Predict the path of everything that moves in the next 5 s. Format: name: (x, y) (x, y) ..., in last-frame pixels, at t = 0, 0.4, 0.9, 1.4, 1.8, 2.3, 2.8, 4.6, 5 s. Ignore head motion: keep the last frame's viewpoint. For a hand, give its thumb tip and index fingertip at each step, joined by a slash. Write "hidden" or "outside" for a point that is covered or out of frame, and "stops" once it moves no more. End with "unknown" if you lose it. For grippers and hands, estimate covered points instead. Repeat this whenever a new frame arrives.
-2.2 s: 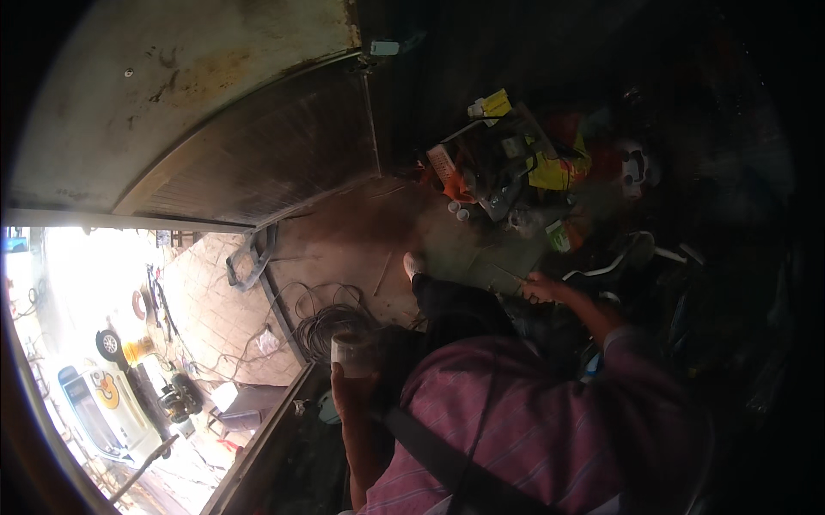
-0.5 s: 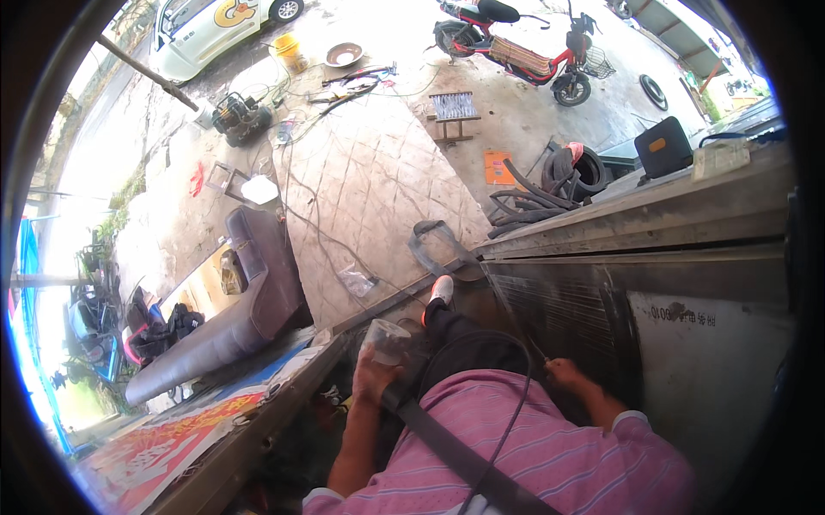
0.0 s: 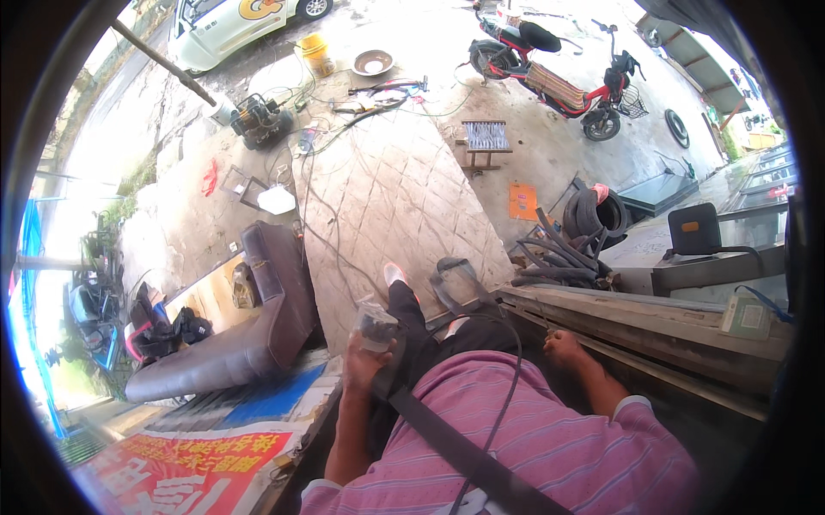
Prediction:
clear plastic jar of tire valves: (376, 328) (334, 246) (351, 168) (353, 109) (353, 80) (375, 50) (380, 27) outside outside
yellow and black handled screwdriver: (547, 332) (539, 272) (523, 203) (506, 147) (487, 139) (487, 94) (467, 69) outside outside
left hand: (353, 332)/(373, 324) (312, 240)/(334, 239) (331, 163)/(347, 165) (341, 104)/(352, 110) (341, 72)/(350, 82) (364, 45)/(372, 51) (372, 22)/(376, 28) outside outside
right hand: (547, 345)/(545, 344) (519, 308)/(518, 305) (521, 239)/(522, 240) (501, 149)/(503, 154) (482, 141)/(483, 146) (485, 93)/(487, 98) (471, 67)/(471, 73) outside outside

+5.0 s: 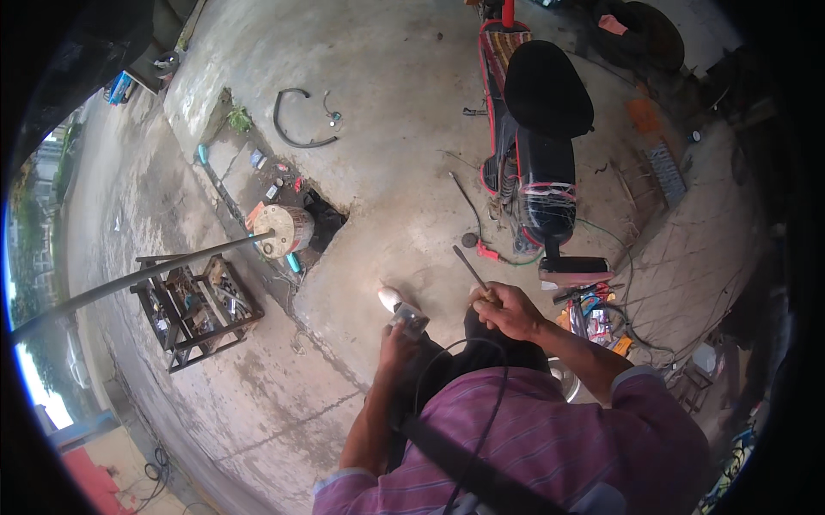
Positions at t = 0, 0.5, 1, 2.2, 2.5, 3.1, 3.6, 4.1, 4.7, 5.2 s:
clear plastic jar of tire valves: (410, 321) (417, 298) (471, 251) (493, 257) (493, 262) (489, 262) stops
translucent round jar lid: (417, 332) (413, 289) (469, 244) (495, 255) (494, 258) (487, 256) (483, 252) (478, 253) stops
yellow and black handled screwdriver: (485, 290) (480, 305) (490, 269) (516, 282) (507, 276) (495, 273) (494, 272) (491, 271) (491, 273) (495, 278)
left hand: (401, 322)/(407, 322) (414, 298)/(412, 291) (470, 252)/(463, 244) (486, 265)/(492, 251) (489, 268)/(494, 256) (380, 277)/(378, 276) (377, 314)/(377, 303) (367, 285)/(367, 278) (387, 263)/(383, 255) (394, 262)/(392, 254)
right hand: (477, 305)/(473, 303) (471, 310)/(470, 311) (488, 273)/(486, 272) (513, 278)/(512, 277) (508, 272)/(507, 267) (498, 262)/(491, 260) (494, 258)/(488, 258) (489, 259)/(483, 256) (486, 262)/(482, 259) (489, 266)/(486, 261)

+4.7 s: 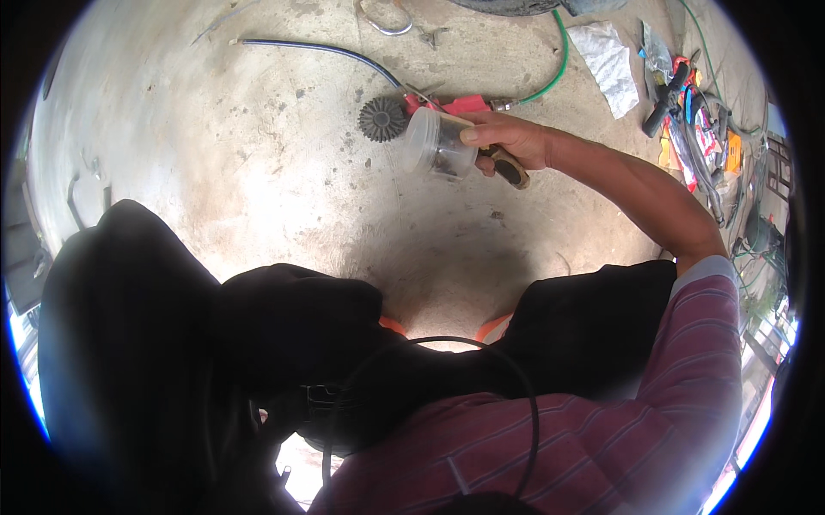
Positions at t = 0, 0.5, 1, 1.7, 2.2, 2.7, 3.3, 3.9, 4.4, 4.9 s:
clear plastic jar of tire valves: (445, 144) (461, 145) (445, 134) (490, 144) (516, 170) (490, 158) (506, 136) (488, 106) (521, 118) (522, 116)
translucent round jar lid: (419, 140) (436, 142) (412, 130) (452, 133) (485, 150) (461, 127) (465, 100) (449, 82) (400, 63) hidden
yellow and black handled screwdriver: (498, 157) (516, 160) (503, 150) (537, 167) (553, 202) (530, 192) (533, 170) (520, 145) (546, 163) (547, 161)
left hand: (149, 472)/(126, 453) (141, 477)/(119, 457) (209, 463)/(187, 440) (229, 386)/(222, 356) (481, 190)/(513, 112) (493, 142)/(470, 102) (508, 121)/(482, 72) (479, 54)/(466, 87) (440, 64)/(400, 49) (473, 105)/(490, 83)
right hand: (461, 135)/(442, 137) (478, 140)/(457, 133) (462, 129)/(444, 133) (510, 139)/(474, 135) (540, 155)/(515, 167) (516, 128)/(486, 149) (517, 89)/(486, 124) (501, 84)/(471, 97) (546, 85)/(499, 111) (547, 81)/(503, 112)

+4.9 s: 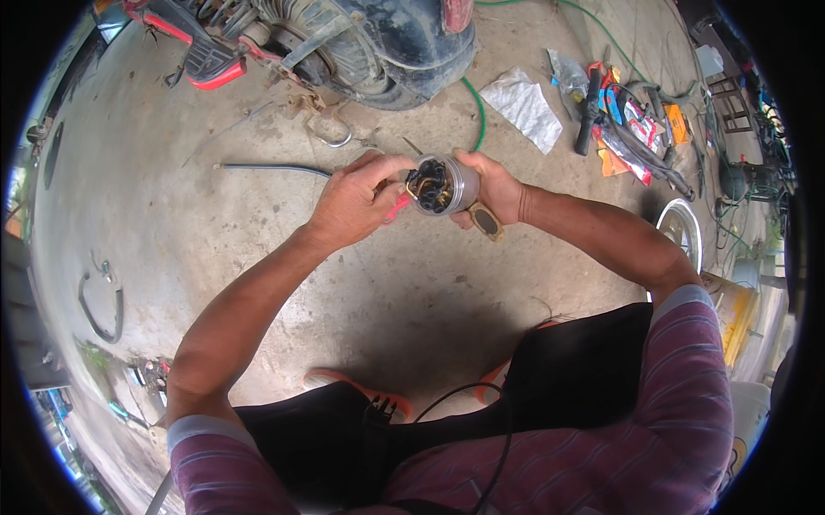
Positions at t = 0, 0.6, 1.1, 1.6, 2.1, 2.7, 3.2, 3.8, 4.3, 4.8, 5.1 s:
clear plastic jar of tire valves: (446, 185) (446, 193) (455, 189) (462, 192) (463, 180) (451, 172) (450, 179) (404, 167) (397, 171) (401, 164) (403, 160)
translucent round jar lid: hidden hidden (365, 168) (374, 168) (364, 151) (426, 173) (425, 176) (399, 165) (380, 164) (394, 158) (403, 155)
yellow and black handled screwdriver: (478, 215) (481, 223) (488, 222) (494, 224) (491, 214) (488, 200) (481, 207) (480, 190) (450, 202) (447, 205) (386, 183)
bent tire valve stem: hidden (406, 189) (311, 169) hidden hidden (309, 194) (309, 194) (309, 194) hidden hidden hidden
left hand: (400, 189)/(409, 167) (389, 188)/(386, 181) (322, 174)/(318, 159) (363, 185)/(382, 155) (376, 173)/(361, 132) (428, 190)/(413, 160) (445, 172)/(420, 158) (413, 188)/(395, 142) (391, 174)/(379, 134) (420, 144)/(424, 153) (385, 121)/(390, 138)
right hand: (457, 148)/(431, 187) (456, 157)/(432, 195) (467, 156)/(441, 190) (473, 155)/(449, 191) (479, 148)/(449, 178) (456, 158)/(442, 162) (458, 144)/(437, 177) (460, 154)/(450, 172) (428, 170)/(422, 189) (422, 172)/(420, 190) (422, 110)/(445, 90)

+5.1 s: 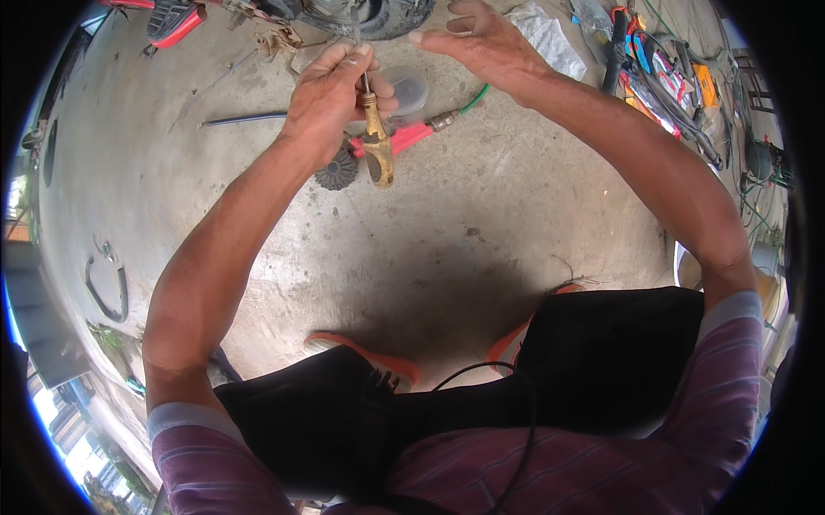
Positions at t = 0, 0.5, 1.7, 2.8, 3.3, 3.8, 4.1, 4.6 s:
yellow and black handled screwdriver: (374, 122) (310, 127) hidden (262, 105) (282, 121) (303, 141) (316, 114) (326, 73)
left hand: (367, 50)/(376, 70) (339, 37)/(347, 60) (340, 23)/(335, 33) (345, 27)/(342, 36) (327, 37)/(334, 56) (310, 133)/(329, 118) (318, 104)/(333, 90) (327, 81)/(331, 60)
right hand: (412, 33)/(441, 14) (378, 13)/outside (406, 22)/(425, 3) (396, 21)/(408, 3) (397, 14)/outside (394, 12)/outside (396, 8)/outside (394, 7)/outside

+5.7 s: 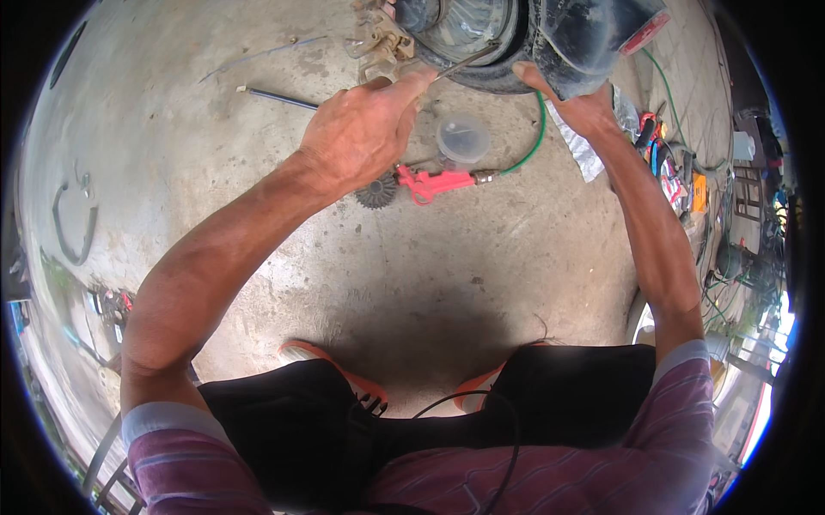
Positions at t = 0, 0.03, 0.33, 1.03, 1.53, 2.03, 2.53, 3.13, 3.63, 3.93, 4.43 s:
yellow and black handled screwdriver: (436, 77) (435, 77) (434, 64) (470, 157) (513, 162) (493, 142) (503, 160) (519, 152) (490, 126) (497, 145) (492, 113)
left hand: (405, 111)/(425, 76) (403, 108)/(425, 73) (393, 85)/(421, 57) (477, 145)/(475, 177) (504, 124)/(528, 155) (493, 103)/(516, 143) (498, 126)/(520, 161) (505, 112)/(535, 146) (492, 105)/(496, 142) (493, 116)/(505, 152) (497, 115)/(497, 143)
right hand: (514, 72)/(527, 49) (515, 71)/(528, 49) (509, 71)/(523, 47) (510, 64)/(507, 29) (516, 67)/(523, 33) (531, 51)/(540, 45) (512, 67)/(531, 46) (523, 74)/(526, 62) (513, 71)/(527, 47) stops

